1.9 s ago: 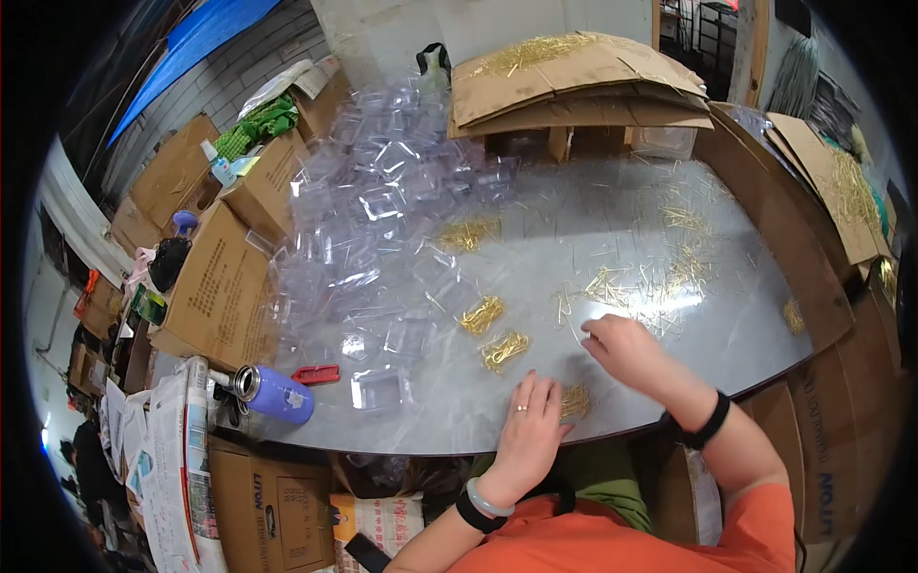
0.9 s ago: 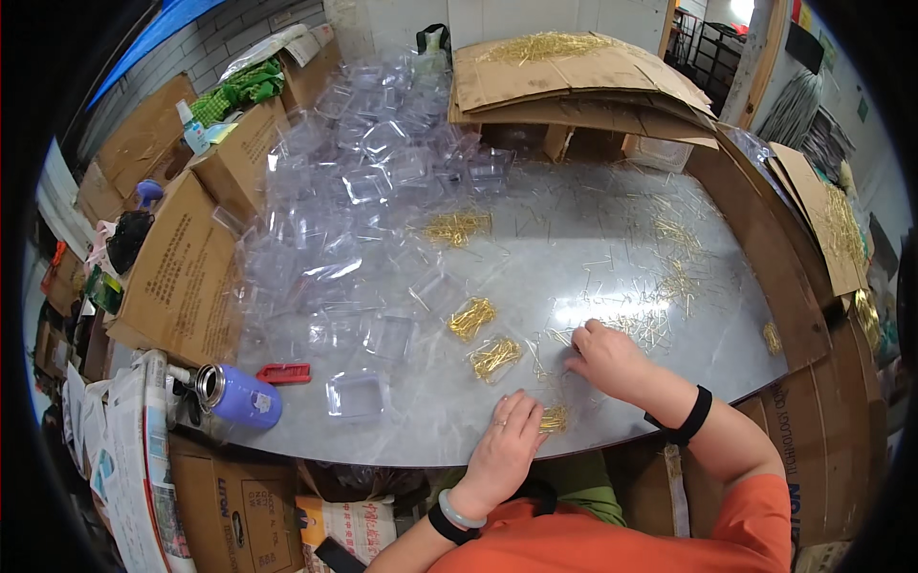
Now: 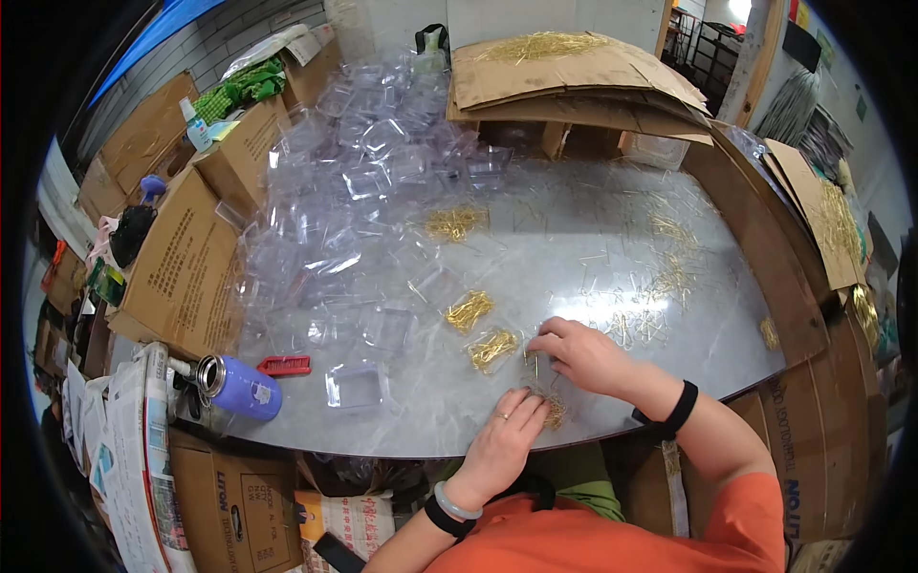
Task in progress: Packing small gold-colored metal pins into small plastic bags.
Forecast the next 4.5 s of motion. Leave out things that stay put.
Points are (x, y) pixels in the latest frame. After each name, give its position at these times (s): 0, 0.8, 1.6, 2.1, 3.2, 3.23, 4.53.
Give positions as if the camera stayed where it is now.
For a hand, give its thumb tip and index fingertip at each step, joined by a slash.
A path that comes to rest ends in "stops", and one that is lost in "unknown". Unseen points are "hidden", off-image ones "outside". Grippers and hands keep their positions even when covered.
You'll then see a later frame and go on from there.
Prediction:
bundle of gold pins: (549, 411) (545, 412) (549, 410) (549, 410) (552, 408) (553, 406) (531, 405)
left hand: (534, 429)/(545, 404) (533, 427)/(532, 386) (531, 424)/(533, 386) (533, 424)/(540, 396) (532, 422)/(538, 389) (533, 421)/(539, 389) (509, 412)/(504, 376)
right hand: (551, 366)/(538, 352) (549, 384)/(529, 374) (597, 338)/(593, 330) (561, 318)/(552, 310) (581, 402)/(570, 371) (577, 403)/(566, 371) (554, 419)/(544, 390)

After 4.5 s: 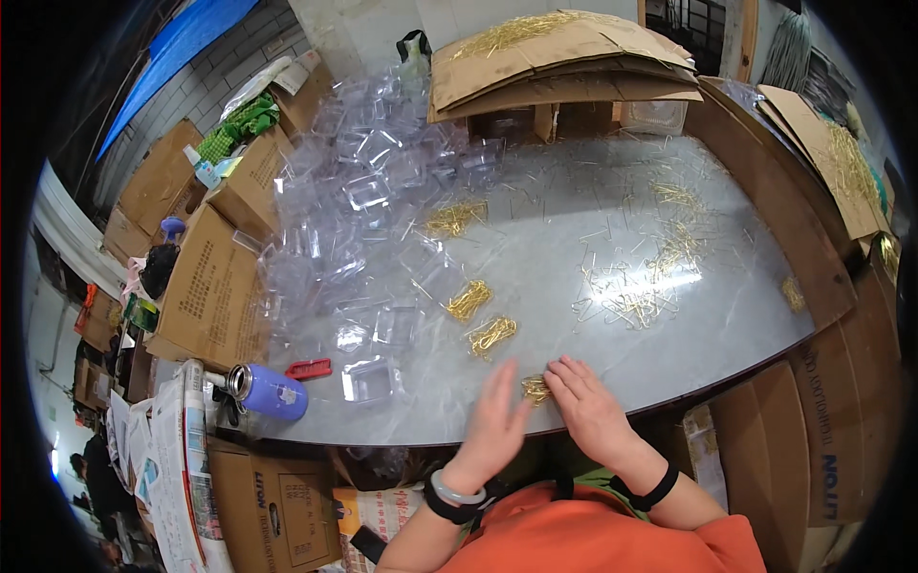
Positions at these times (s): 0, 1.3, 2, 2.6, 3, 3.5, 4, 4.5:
clear plastic box of gold pins: (492, 335) (516, 420) (523, 443) (518, 439) (520, 446) (520, 456) (519, 448) (509, 471)
left hand: (517, 397)/(509, 361) (486, 425)/(496, 425) (510, 441)/(515, 413) (517, 448)/(514, 415) (509, 439)/(521, 421) (505, 434)/(525, 425) (491, 428)/(513, 417) (479, 454)/(500, 453)
right hand: (564, 402)/(551, 373) (514, 428)/(534, 370) (543, 435)/(539, 410) (537, 444)/(534, 429) (536, 445)/(541, 434) (533, 459)/(533, 445) (539, 466)/(533, 433) (577, 401)/(571, 373)

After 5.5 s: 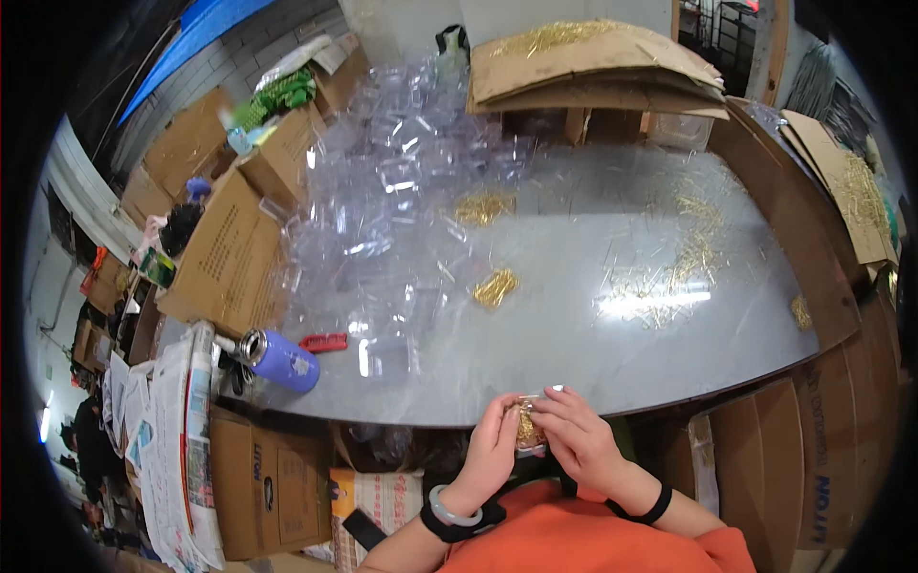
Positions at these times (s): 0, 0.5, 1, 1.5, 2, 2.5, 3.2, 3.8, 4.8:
clear plastic box of gold pins: (529, 427) (547, 396) (555, 397) (555, 388) (548, 388) (544, 387) (540, 395) (571, 373) (571, 385)
left hand: (512, 411)/(527, 400) (537, 411)/(522, 369) (544, 412)/(539, 373) (541, 411)/(537, 372) (546, 412)/(524, 369) (550, 416)/(509, 364) (532, 446)/(501, 353) (561, 407)/(537, 351) (563, 405)/(557, 355)
right hand: (547, 432)/(535, 416) (552, 403)/(564, 362) (582, 413)/(592, 376) (567, 419)/(571, 380) (557, 406)/(573, 360) (533, 410)/(556, 353) (527, 415)/(539, 374) (567, 407)/(586, 347) (567, 398)/(578, 347)

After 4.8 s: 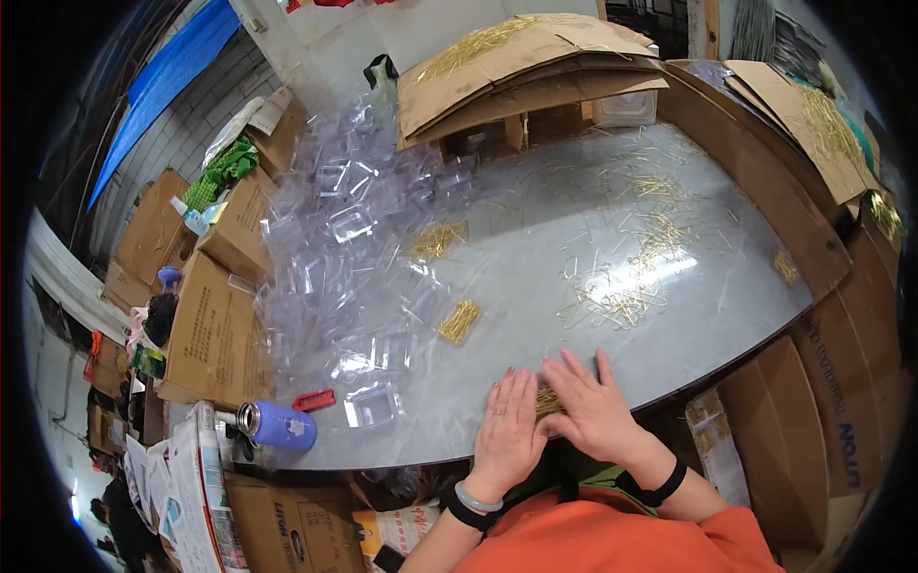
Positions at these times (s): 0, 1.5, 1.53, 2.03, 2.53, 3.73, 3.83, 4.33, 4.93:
clear plastic box of gold pins: (548, 401) (543, 403) (541, 402) (544, 392) (491, 376) (491, 376) (491, 376) (489, 368) (475, 363)
left hand: (547, 420)/(529, 374) (545, 418)/(531, 378) (545, 419)/(531, 378) (533, 415)/(526, 382) (502, 421)/(487, 394) (539, 422)/(523, 398) (539, 422)/(523, 397) (539, 422)/(522, 388) (542, 417)/(542, 385)
right hand: (547, 414)/(548, 362) (548, 417)/(543, 389) (548, 416)/(543, 388) (583, 379)/(594, 340) (576, 395)/(578, 362) (567, 404)/(551, 390) (568, 404)/(556, 385) (569, 405)/(553, 386) (575, 387)/(555, 368)

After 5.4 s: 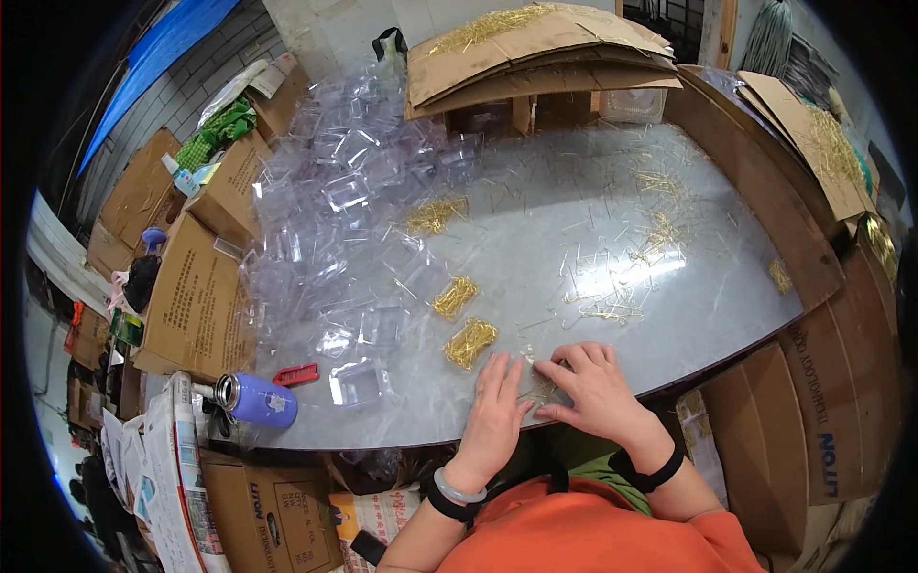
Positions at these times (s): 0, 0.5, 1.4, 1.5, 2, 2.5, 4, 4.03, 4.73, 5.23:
small bunch of gold pins: (539, 378) (551, 383) (549, 385) (547, 387) (543, 391) hidden (542, 417) (542, 418) (541, 418) (550, 389)
left hand: (526, 402)/(521, 366) (533, 399)/(537, 373) (527, 405)/(536, 378) (528, 405)/(536, 379) (528, 405)/(533, 382) (524, 406)/(530, 374) (530, 414)/(535, 407) (530, 414)/(536, 408) (531, 421)/(536, 413) (481, 373)/(447, 333)
right hand: (547, 400)/(545, 369) (570, 385)/(557, 359) (556, 405)/(550, 371) (556, 402)/(554, 373) (556, 404)/(544, 361) (543, 412)/(537, 366) (552, 429)/(546, 404) (553, 430)/(547, 407) (554, 432)/(545, 423) (571, 402)/(575, 397)

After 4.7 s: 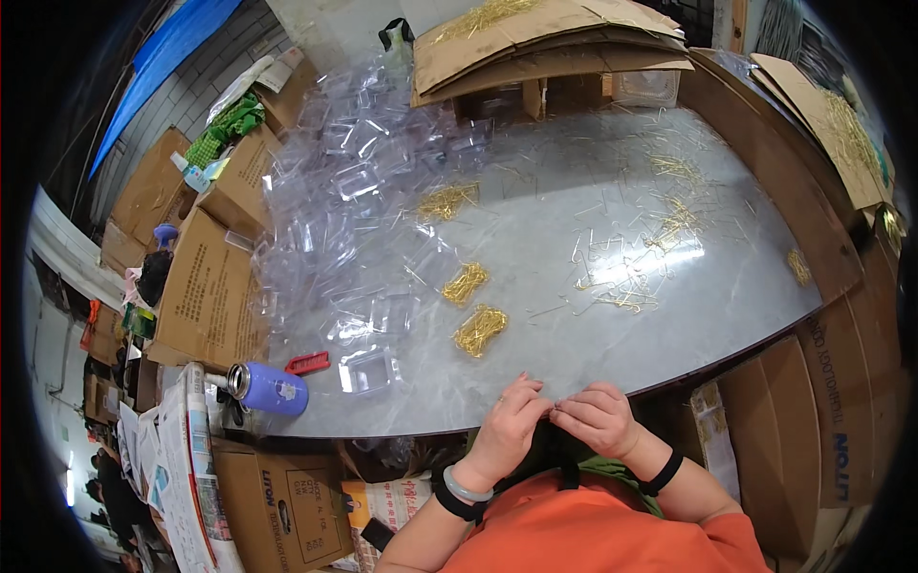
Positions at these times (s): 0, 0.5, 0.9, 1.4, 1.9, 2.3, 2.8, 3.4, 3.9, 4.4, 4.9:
clear plastic box of gold pins: (480, 329) (483, 326) (522, 370) (522, 375) (520, 376) (527, 376) (534, 378) (542, 374) (531, 374) (517, 373) (517, 373)
small bunch of gold pins: (552, 408) (561, 378) (580, 365) (531, 359) (525, 369) hidden hidden hidden hidden hidden hidden
left hand: (542, 411)/(547, 403) (492, 361)/(457, 320) (494, 401)/(506, 360) (516, 400)/(504, 346) (506, 386)/(499, 339) (505, 389)/(508, 352) (516, 394)/(520, 362) (528, 387)/(529, 360) (521, 384)/(519, 350) (485, 378)/(490, 336) (494, 425)/(478, 344)
right hand: (565, 423)/(556, 413) (583, 392)/(586, 387) (599, 381)/(608, 375) (552, 366)/(552, 359) (552, 377)/(539, 370) (549, 380)/(548, 347) (545, 385)/(550, 348) (556, 390)/(563, 350) (531, 389)/(532, 344) (517, 391)/(523, 346) (507, 388)/(527, 342)

